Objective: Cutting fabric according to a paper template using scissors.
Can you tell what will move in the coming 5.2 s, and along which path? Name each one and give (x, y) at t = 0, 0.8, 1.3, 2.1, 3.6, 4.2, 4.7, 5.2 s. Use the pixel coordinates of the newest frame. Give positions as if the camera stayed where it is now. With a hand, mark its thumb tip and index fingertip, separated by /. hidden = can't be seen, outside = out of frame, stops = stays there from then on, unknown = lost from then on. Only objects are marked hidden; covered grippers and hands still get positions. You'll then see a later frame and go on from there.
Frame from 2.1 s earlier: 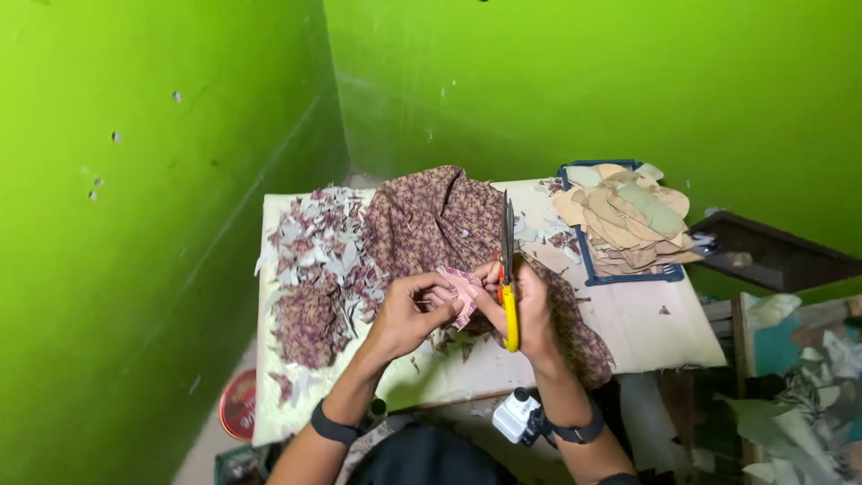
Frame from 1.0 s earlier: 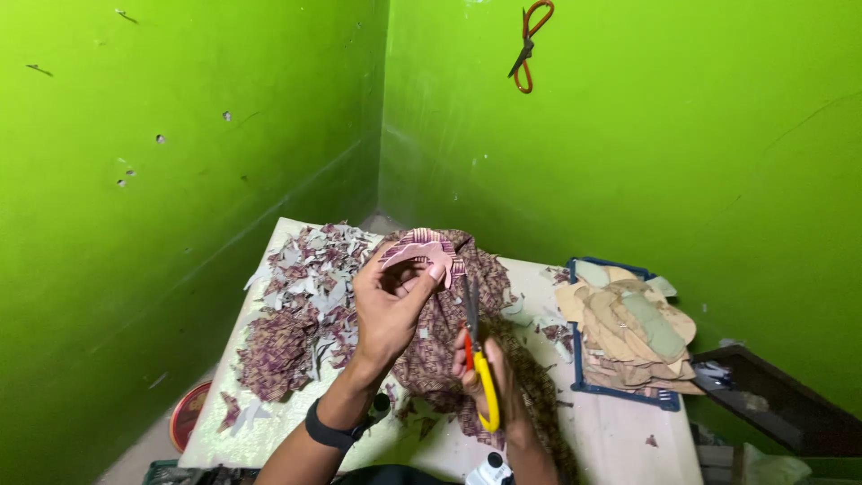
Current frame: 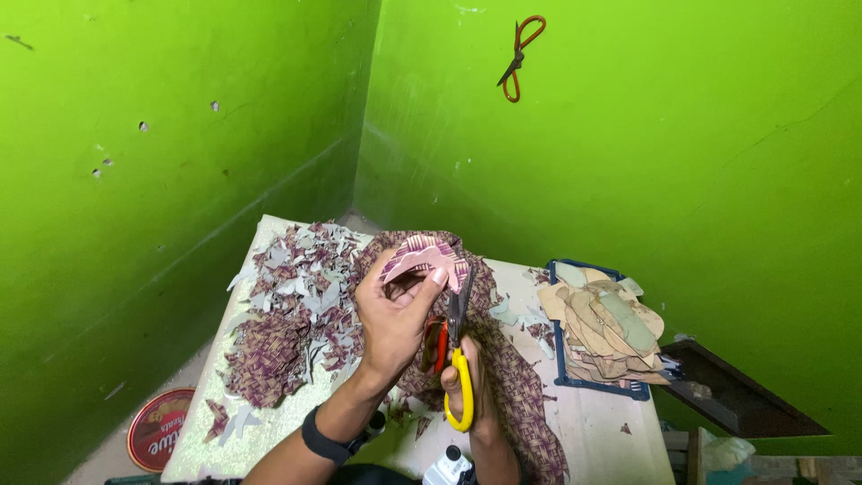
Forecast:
scissors with yellow and red handles: (454, 342) (454, 346) (457, 351) (460, 356) (477, 365) (460, 372) (465, 369) (468, 360)
small pink paper template: (427, 259) (425, 262) (425, 261) (435, 276) (440, 298) (445, 304) (449, 306) (456, 305)
small purple patterned fabric piece: (426, 247) (425, 249) (425, 248) (433, 262) (444, 290) (445, 292) (449, 293) (454, 291)
left hand: (438, 275)/(432, 254) (437, 275)/(430, 254) (438, 278)/(431, 254) (445, 296)/(441, 272) (443, 312)/(447, 300) (444, 316)/(444, 302) (448, 318)/(449, 304) (458, 314)/(460, 300)
right hand: (450, 377)/(454, 339) (453, 393)/(438, 363) (444, 377)/(441, 365) (451, 391)/(442, 365) (458, 377)/(461, 358) (454, 401)/(442, 372) (456, 398)/(448, 373) (463, 390)/(448, 378)

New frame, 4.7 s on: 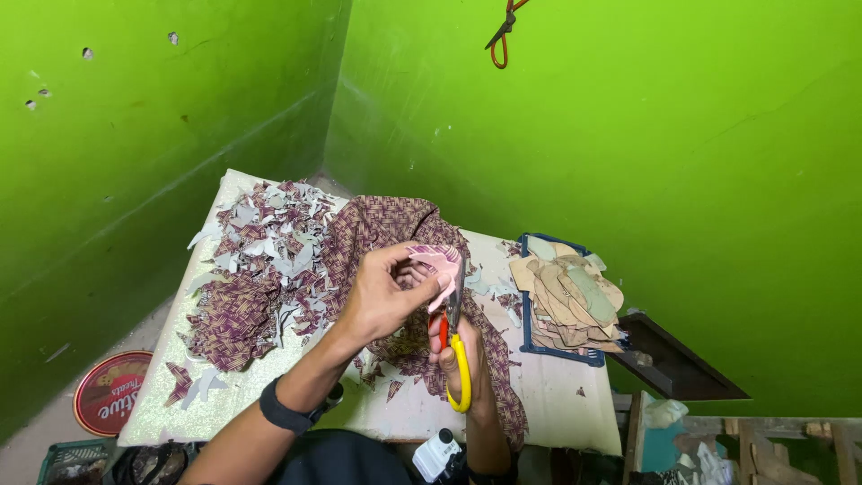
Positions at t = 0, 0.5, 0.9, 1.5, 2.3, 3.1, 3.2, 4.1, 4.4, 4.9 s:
scissors with yellow and red handles: (454, 329) (455, 321) (504, 302) (502, 319) (461, 340) (465, 342) (464, 340) (461, 331) (499, 325) (525, 327)
small pink paper template: (442, 267) (448, 266) (445, 293) (444, 301) (450, 290) (441, 283) (440, 283) (450, 287) (455, 304) (470, 321)
small purple patterned fabric piece: (442, 255) (446, 253) (447, 283) (453, 290) (460, 278) (451, 278) (450, 278) (458, 274) (465, 294) (481, 313)
left hand: (440, 279)/(441, 265) (450, 275)/(452, 262) (442, 308)/(444, 298) (449, 299)/(447, 291) (453, 288)/(452, 277) (446, 284)/(437, 264) (448, 286)/(437, 266) (456, 291)/(446, 271) (460, 310)/(452, 292) (479, 312)/(474, 305)
right hand: (448, 356)/(435, 334) (451, 349)/(434, 339) (453, 315)/(474, 301) (458, 319)/(475, 316) (471, 366)/(438, 351) (468, 369)/(447, 354) (467, 367)/(447, 352) (458, 358)/(443, 346) (467, 334)/(474, 326) (481, 327)/(499, 323)

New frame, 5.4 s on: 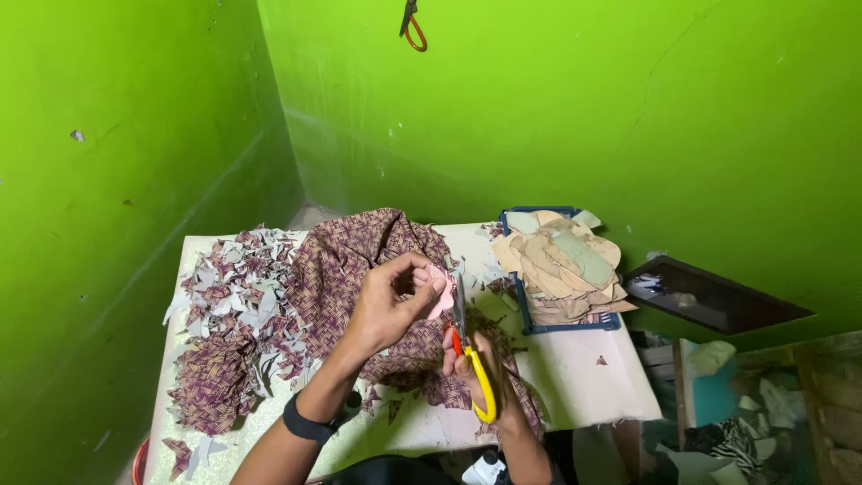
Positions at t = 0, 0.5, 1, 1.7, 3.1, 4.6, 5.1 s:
scissors with yellow and red handles: (465, 341) (497, 327) (551, 304) (571, 283) (413, 405) (498, 338) (545, 301)
small pink paper template: (440, 291) (483, 282) (524, 283) (538, 276) (390, 368) (474, 325) (505, 321)
small purple patterned fabric piece: (446, 282) (487, 271) hidden hidden hidden hidden hidden
left hand: (440, 284)/(438, 276) (484, 274)/(481, 270) (529, 281)/(523, 280) (544, 279)/(539, 277) (386, 365)/(381, 353) (468, 324)/(467, 303) (501, 332)/(488, 291)
right hand: (464, 364)/(447, 344) (502, 350)/(480, 346) (529, 314)/(534, 312) (545, 297)/(551, 289) (415, 444)/(400, 417) (482, 359)/(490, 350) (514, 317)/(528, 308)

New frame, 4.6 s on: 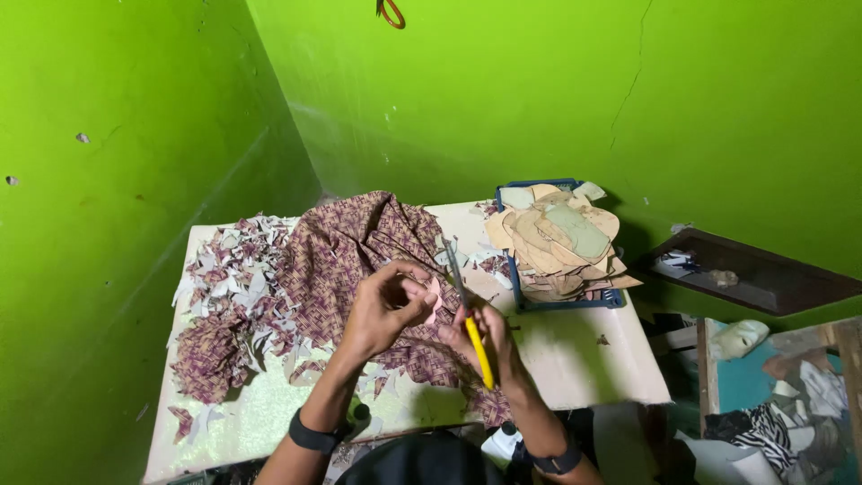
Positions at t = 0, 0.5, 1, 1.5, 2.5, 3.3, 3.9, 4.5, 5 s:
scissors with yellow and red handles: (467, 313) (516, 275) (514, 268) (495, 270) (515, 266) (487, 299) (474, 341) (482, 331) (482, 331)
small pink paper template: (432, 298) (471, 294) (488, 296) (480, 312) (452, 253) (442, 232) (365, 316) (402, 331) (343, 320)
small purple patterned fabric piece: hidden hidden hidden hidden (458, 262) (450, 243) hidden hidden (356, 324)
left hand: (426, 297)/(426, 276) (461, 305)/(449, 264) (467, 286)/(450, 248) (463, 296)/(453, 253) (450, 274)/(449, 248) (445, 257)/(440, 231) (378, 318)/(352, 292) (405, 331)/(397, 336) (347, 322)/(332, 325)
right hand: (448, 332)/(462, 325) (484, 292)/(498, 281) (486, 287)/(498, 275) (470, 287)/(484, 273) (492, 269)/(498, 263) (476, 308)/(480, 304) (485, 348)/(477, 335) (433, 326)/(427, 316) (365, 321)/(355, 318)

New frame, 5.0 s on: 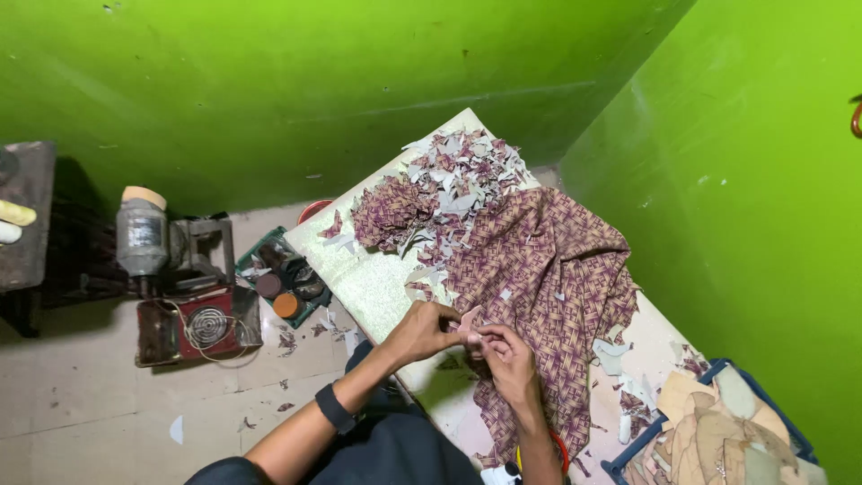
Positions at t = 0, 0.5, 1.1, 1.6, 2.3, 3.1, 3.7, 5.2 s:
scissors with yellow and red handles: (541, 442) (541, 442) (541, 442) (541, 442) (557, 470) (553, 458) (553, 444) (562, 437)
small pink paper template: (470, 326) (448, 272) (429, 231) (421, 248) (509, 423) (518, 439) (520, 438) hidden
small purple patterned fabric piece: (474, 339) (387, 212) (385, 174) hidden hidden hidden hidden hidden
left hand: (473, 338)/(459, 319) (392, 221)/(393, 198) (388, 182)/(390, 162) (411, 237)/(414, 233) (507, 405)/(497, 406) (512, 425)/(508, 423) (507, 402)/(490, 403) (540, 358)/(543, 367)
right hand: (481, 342)/(478, 329) (450, 285)/(448, 278) (426, 249)/(427, 241) (424, 260)/(426, 256) outside outside/(579, 483) (525, 447)/(541, 446) (549, 450)/(567, 452)

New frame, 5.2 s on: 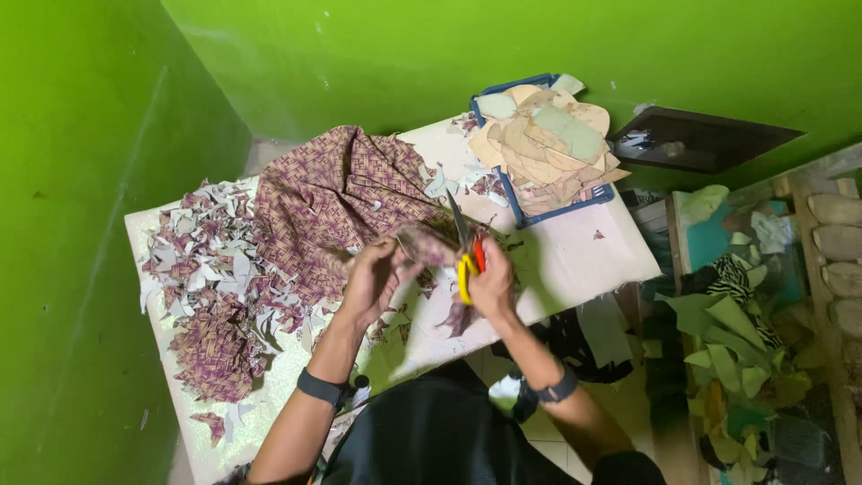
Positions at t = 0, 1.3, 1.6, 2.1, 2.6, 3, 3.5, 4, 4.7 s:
scissors with yellow and red handles: (466, 249) (473, 269) (529, 272) (586, 208) (530, 235) (495, 246) (483, 252) (452, 251) (484, 231)
small pink paper template: hidden hidden hidden (563, 252) (508, 284) (479, 280) (460, 274) (431, 268) (428, 250)
large purple patterned cloth: (353, 213) (349, 224) (363, 218) (375, 219) (368, 220) (370, 222) (365, 222) (352, 223) (347, 215)
left hand: (389, 243)/(397, 244) (407, 249)/(451, 252) (460, 272)/(470, 270) (490, 252)/(499, 252) (485, 260)/(496, 260) (439, 279)/(477, 264) (473, 284)/(471, 270) (441, 274)/(444, 265) (430, 250)/(440, 245)
right hand: (467, 266)/(472, 252) (474, 283)/(476, 264) (528, 280)/(529, 264) (586, 244)/(593, 217) (520, 261)/(525, 244) (500, 268)/(495, 251) (490, 279)/(483, 263) (465, 278)/(459, 258) (450, 260)/(468, 246)

